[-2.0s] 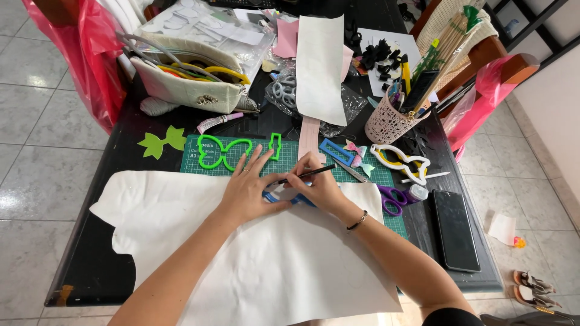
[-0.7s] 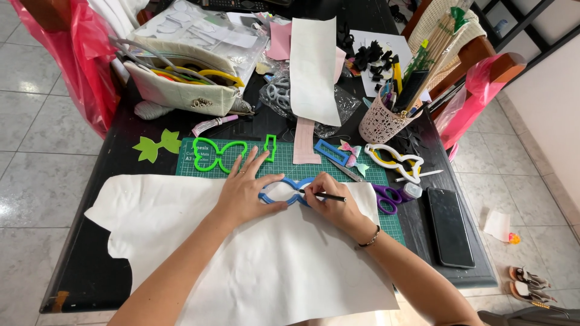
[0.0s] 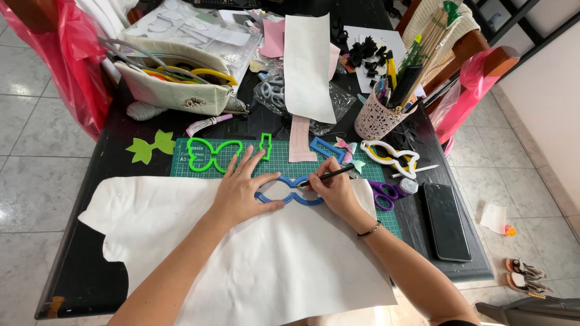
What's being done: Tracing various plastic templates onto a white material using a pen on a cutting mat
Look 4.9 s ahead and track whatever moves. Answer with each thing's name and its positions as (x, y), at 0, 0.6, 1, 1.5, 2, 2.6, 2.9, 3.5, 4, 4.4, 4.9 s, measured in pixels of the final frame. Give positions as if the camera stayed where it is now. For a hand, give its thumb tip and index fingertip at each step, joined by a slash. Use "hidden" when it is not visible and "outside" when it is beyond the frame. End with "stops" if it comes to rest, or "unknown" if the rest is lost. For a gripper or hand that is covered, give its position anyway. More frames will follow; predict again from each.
blue bow-shaped plastic template: (293, 190) (293, 191) (293, 190) (292, 190) (292, 190) (292, 190) (293, 190) (293, 190) (292, 190) (293, 190) (298, 204)
black pen: (327, 175) (345, 179) (347, 183) (335, 176) (304, 169) (314, 168) (319, 169) (335, 168) (342, 165) (343, 192) (358, 208)
left hand: (288, 206)/(279, 175) (288, 205)/(279, 175) (289, 206)/(279, 176) (288, 206)/(277, 176) (288, 206)/(278, 175) (287, 205)/(278, 174) (287, 205)/(278, 175) (287, 205)/(278, 175) (287, 205)/(278, 175) (288, 206)/(279, 175) (286, 228)/(279, 190)
right hand: (311, 176)/(319, 176) (330, 180)/(338, 180) (333, 184)/(342, 182) (319, 182)/(327, 177) (291, 177)/(297, 171) (302, 174)/(309, 171) (307, 173)/(313, 171) (324, 180)/(328, 174) (332, 176)/(335, 170) (326, 200)/(327, 181) (336, 209)/(337, 191)

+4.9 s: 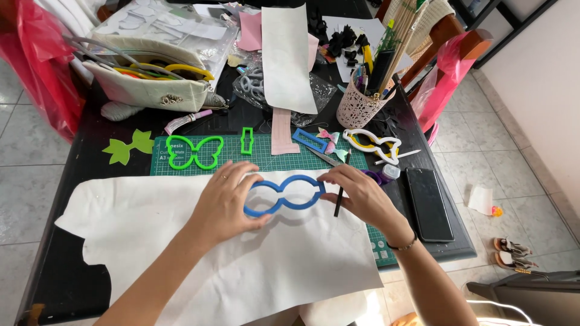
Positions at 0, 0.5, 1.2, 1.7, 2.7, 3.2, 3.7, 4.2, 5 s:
black pen: (340, 195) (336, 197) (337, 198) (338, 199) (337, 199) (336, 198) (335, 199) (335, 187) (270, 196)
right hand: (319, 197)/(319, 179) (316, 202)/(316, 187) (316, 206)/(317, 193) (317, 208)/(316, 193) (316, 206)/(317, 193) (315, 206)/(316, 192) (315, 207)/(316, 194) (315, 182)/(307, 178) (253, 198)/(264, 195)

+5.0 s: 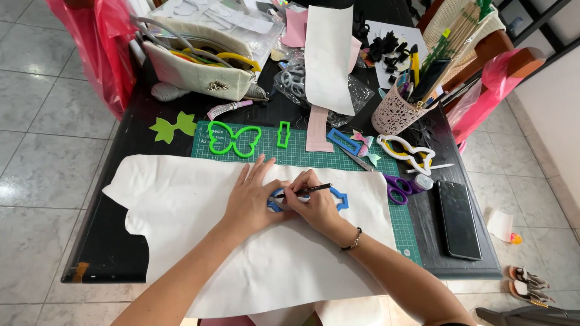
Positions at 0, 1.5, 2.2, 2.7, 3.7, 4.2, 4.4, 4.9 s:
black pen: (303, 191) (311, 181) (321, 170) (314, 177) (327, 199) (338, 193) (339, 185) (347, 179)
right hand: (285, 191)/(297, 189) (298, 192)/(304, 186) (310, 183)/(315, 178) (297, 182)/(304, 178) (312, 195)/(321, 195) (320, 191)/(330, 192) (324, 187)/(331, 188) (332, 181)/(339, 181)

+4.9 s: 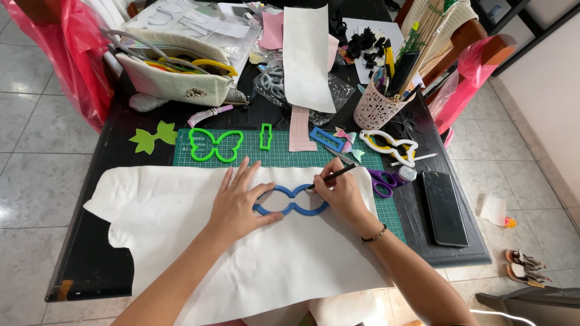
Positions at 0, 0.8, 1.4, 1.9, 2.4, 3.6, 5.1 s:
blue bow-shaped plastic template: (292, 200) (292, 199) (292, 199) (292, 200) (292, 200) (298, 221) (301, 221)
black pen: (331, 177) (346, 188) (326, 189) (331, 189) (341, 172) (361, 213) (362, 220)
left hand: (285, 217)/(273, 185) (287, 217)/(273, 185) (287, 216)/(273, 185) (286, 217)/(273, 185) (286, 217)/(273, 185) (288, 243)/(274, 206) (279, 240)/(267, 212)
right hand: (316, 179)/(323, 179) (331, 193)/(340, 190) (310, 193)/(317, 191) (315, 198)/(322, 194) (329, 187)/(331, 182) (341, 224)/(338, 206) (342, 227)/(340, 212)

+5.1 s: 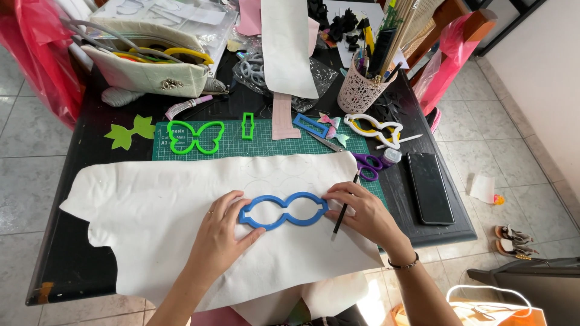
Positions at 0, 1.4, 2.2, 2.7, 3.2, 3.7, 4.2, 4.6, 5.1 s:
black pen: (345, 205) (342, 205) (290, 194) (276, 208) (275, 207) (278, 202) (289, 187) (296, 178) (301, 178)
left hand: (263, 230)/(250, 203) (271, 230)/(262, 198) (275, 231)/(261, 196) (269, 228)/(261, 197) (268, 229)/(261, 197) (270, 229)/(261, 197) (277, 230)/(261, 196) stops
right hand: (326, 214)/(323, 199) (325, 214)/(322, 200) (265, 204)/(276, 199) (254, 209)/(265, 208) (252, 211)/(262, 208) (257, 209)/(266, 206) (274, 206)/(281, 200) (282, 201)/(286, 194) (282, 197)/(287, 191)

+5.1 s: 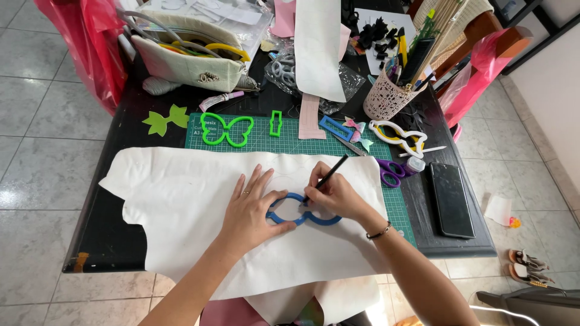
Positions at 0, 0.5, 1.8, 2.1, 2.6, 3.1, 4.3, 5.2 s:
black pen: (326, 177) (306, 194) (343, 193) (351, 191) (370, 200) (368, 199) (356, 181) (359, 201)
right hand: (306, 195)/(312, 189) (287, 202)/(295, 197) (321, 198)/(329, 197) (331, 192)/(339, 193) (349, 201)/(359, 200) (344, 201)/(353, 199) (343, 198)/(345, 193) (335, 214)/(332, 192)

